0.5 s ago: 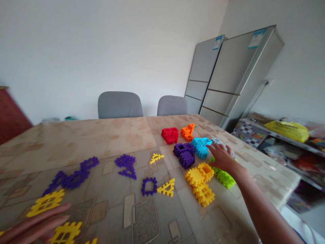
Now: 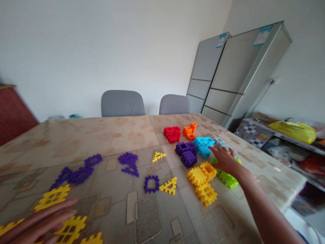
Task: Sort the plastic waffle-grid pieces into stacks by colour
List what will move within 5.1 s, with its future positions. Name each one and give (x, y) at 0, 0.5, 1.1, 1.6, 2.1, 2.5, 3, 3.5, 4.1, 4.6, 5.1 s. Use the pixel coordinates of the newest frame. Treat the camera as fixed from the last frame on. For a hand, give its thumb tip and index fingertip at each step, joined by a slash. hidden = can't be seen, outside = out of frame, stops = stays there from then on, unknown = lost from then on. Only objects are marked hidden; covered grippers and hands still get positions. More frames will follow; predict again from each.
yellow solid square piece: (9, 226) (9, 226) outside outside outside (74, 225) (114, 202) stops
yellow triangle piece: (158, 157) (158, 157) (158, 157) (158, 157) (158, 157) (158, 157) (156, 160) (179, 201) (180, 210) (173, 187) (168, 191)
yellow triangle piece: (169, 186) (169, 186) (169, 186) (169, 186) (169, 186) (169, 186) (169, 186) (169, 186) (169, 186) (169, 186) (167, 194)
right hand: (215, 163)/(208, 148) (199, 165)/(193, 155) (142, 231)/(129, 233) (133, 235)/(126, 235) (164, 177)/(156, 175) (169, 159)/(158, 154) (159, 160)/(158, 157) (181, 183)/(167, 175) (191, 209)/(176, 203) (179, 190)/(165, 179) (168, 202)/(162, 181)

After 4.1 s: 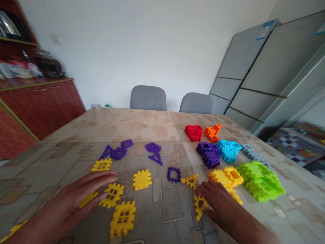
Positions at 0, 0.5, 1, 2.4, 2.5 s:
yellow triangle piece: (200, 205) (194, 181) (188, 184) (183, 201) (184, 201)
yellow triangle piece: (190, 181) (190, 181) (187, 187) (182, 203) (184, 203)
left hand: (103, 195)/(115, 179) (103, 192)/(113, 177) (103, 193)/(116, 178) (90, 182)/(97, 167) (88, 182)/(95, 168)
right hand: (212, 208)/(196, 197) (201, 186)/(188, 173) (188, 194)/(183, 174) (193, 209)/(183, 184) (195, 212)/(184, 186)

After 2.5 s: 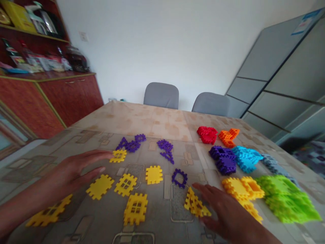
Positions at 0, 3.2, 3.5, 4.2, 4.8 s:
yellow window-grid square piece: (118, 156) (118, 156) (117, 155) (118, 163) (126, 178)

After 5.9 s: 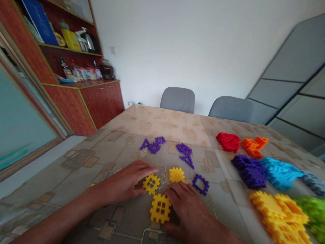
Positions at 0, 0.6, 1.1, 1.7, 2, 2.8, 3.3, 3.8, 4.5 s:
yellow window-grid square piece: (151, 183) (160, 198) (157, 193) (162, 191) (166, 207) (166, 212) (166, 212) hidden hidden
yellow window-grid square piece: (93, 185) (93, 185) (93, 185) (93, 185) (93, 185) (95, 194) (159, 215) (164, 203) (164, 203)
left hand: (146, 191)/(159, 174) (159, 217)/(167, 184) (141, 203)/(169, 186) (152, 202)/(164, 178) (158, 221)/(173, 193) (93, 197)/(113, 180) (141, 221)/(177, 205) (155, 225)/(173, 182) (134, 143)/(134, 136)
right hand: (164, 233)/(162, 199) (189, 182)/(184, 176) (184, 189)/(180, 185) (184, 189)/(183, 186) (186, 186)/(184, 184) (188, 183)/(183, 183) (194, 180)/(187, 175) (194, 180)/(187, 175) (172, 180)/(168, 174)

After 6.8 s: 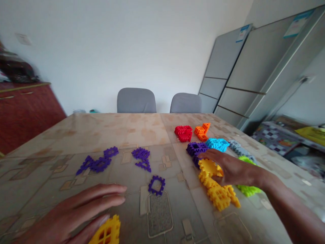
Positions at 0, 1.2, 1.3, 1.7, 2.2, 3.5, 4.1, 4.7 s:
yellow solid square piece: (210, 167) (212, 177) (212, 177) (213, 176) stops
yellow window-grid square piece: (107, 232) hidden hidden hidden hidden (111, 237) (194, 192) (224, 198)
yellow window-grid square piece: hidden hidden hidden hidden hidden outside (195, 198) (224, 204)
left hand: (103, 216)/(119, 201) (205, 177)/(201, 170) (203, 176)/(199, 170) (203, 177)/(198, 169) (197, 173)/(195, 164) outside/(114, 201) (187, 207)/(188, 174) (222, 215)/(221, 194)
right hand: (218, 179)/(198, 159) (218, 185)/(198, 168) (220, 185)/(200, 165) (221, 185)/(200, 165) (218, 172)/(204, 159) outside/(102, 215) (205, 173)/(201, 164) (235, 207)/(223, 191)

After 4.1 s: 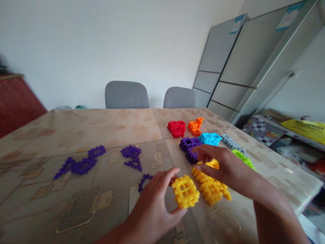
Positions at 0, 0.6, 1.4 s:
yellow window-grid square piece: (185, 190) (216, 194) (217, 194)
yellow window-grid square piece: (186, 197) (216, 199) (217, 199)
left hand: (179, 205)/(180, 171) (214, 209)/(213, 189) (208, 210)/(212, 190)
right hand: (197, 170)/(193, 160) (226, 201)/(215, 186) (232, 204)/(223, 188)

